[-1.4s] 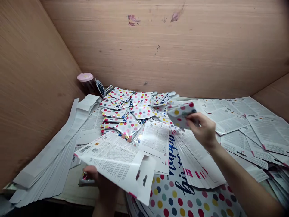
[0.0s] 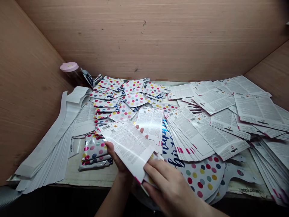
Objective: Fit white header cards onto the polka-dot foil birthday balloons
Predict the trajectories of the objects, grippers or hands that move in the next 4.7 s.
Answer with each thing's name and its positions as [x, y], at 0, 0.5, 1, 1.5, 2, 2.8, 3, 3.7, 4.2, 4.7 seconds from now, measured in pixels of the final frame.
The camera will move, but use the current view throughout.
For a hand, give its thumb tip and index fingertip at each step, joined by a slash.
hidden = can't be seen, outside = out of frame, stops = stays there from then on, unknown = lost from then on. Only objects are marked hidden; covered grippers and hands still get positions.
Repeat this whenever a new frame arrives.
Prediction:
white printed card sleeve: [129, 146] [152, 151] [155, 153] [154, 153] [155, 153] [154, 155] [154, 156] [155, 156] [152, 154] [236, 100]
left hand: [106, 140]/[130, 124] [144, 145]/[149, 135] [157, 188]/[160, 169] [160, 197]/[158, 169] [159, 198]/[158, 166] [160, 199]/[158, 165] [160, 199]/[158, 166] [153, 189]/[155, 182] [148, 172]/[141, 165] [148, 130]/[138, 122]

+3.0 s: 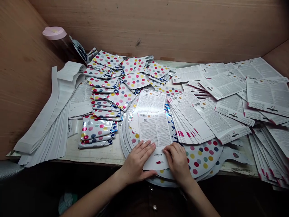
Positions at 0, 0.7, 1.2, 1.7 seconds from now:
white printed card sleeve: [154, 137] [156, 136] [154, 134] [263, 74]
white printed card sleeve: [151, 104] [151, 104] [151, 104] [149, 113]
left hand: [157, 174]/[157, 146] [151, 166]/[153, 161] [147, 151]/[140, 146] [148, 113]/[138, 105]
right hand: [166, 149]/[165, 152] [167, 167]/[163, 163] [164, 151]/[170, 154] [204, 126]/[194, 122]

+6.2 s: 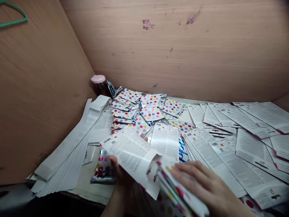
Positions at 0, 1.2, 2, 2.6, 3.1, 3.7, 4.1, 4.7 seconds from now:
white printed card sleeve: hidden [170, 184] [174, 181] [174, 181] [175, 180] [175, 177] [181, 186] [236, 118]
white printed card sleeve: [165, 142] [165, 142] [165, 142] [165, 142] [165, 142] [165, 142] [165, 142] [166, 148]
right hand: [190, 181]/[172, 164] [170, 205]/[163, 180] [194, 207]/[189, 203] [194, 215]/outside outside outside outside/[187, 204] [268, 118]/[269, 121]

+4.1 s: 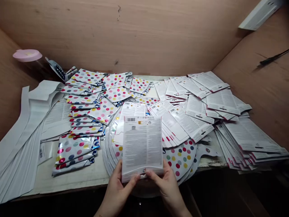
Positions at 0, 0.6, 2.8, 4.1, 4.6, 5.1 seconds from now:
white printed card sleeve: [142, 148] [187, 87] [179, 86] stops
white printed card sleeve: [133, 112] [133, 124] hidden [84, 145] [117, 152] [135, 149]
folded polka-dot foil balloon: [140, 86] [140, 86] [136, 85] [126, 152] hidden hidden
left hand: [139, 174]/[133, 167] [132, 126]/[120, 119] unknown
right hand: [145, 173]/[148, 159] [203, 82]/[204, 85] [135, 94]/[134, 86] [131, 156]/[123, 140] unknown

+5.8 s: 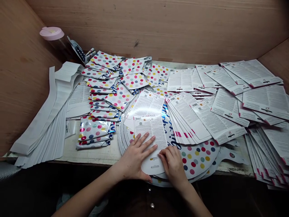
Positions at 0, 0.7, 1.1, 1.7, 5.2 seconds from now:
white printed card sleeve: [150, 140] [150, 135] [150, 134] hidden [201, 75]
white printed card sleeve: [148, 105] [148, 105] [148, 105] [145, 112] [114, 129]
folded polka-dot foil balloon: [157, 74] [157, 74] [157, 74] [157, 74] [162, 160]
left hand: [153, 182]/[158, 146] [144, 165]/[149, 160] [141, 149]/[132, 147] [142, 114]/[130, 106] [92, 125]/[126, 107]
right hand: [162, 153]/[160, 155] [159, 166]/[153, 161] [157, 150]/[165, 150] unknown

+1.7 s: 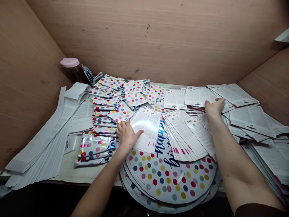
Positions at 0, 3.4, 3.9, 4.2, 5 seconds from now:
white printed card sleeve: [144, 128] [118, 146] [121, 147] [128, 148] [151, 147]
folded polka-dot foil balloon: [154, 93] [160, 175] [153, 168] [149, 174] hidden
left hand: [142, 129]/[131, 122] [98, 141]/[128, 124] [100, 140]/[124, 124] [106, 141]/[133, 126] [145, 157]/[150, 145]

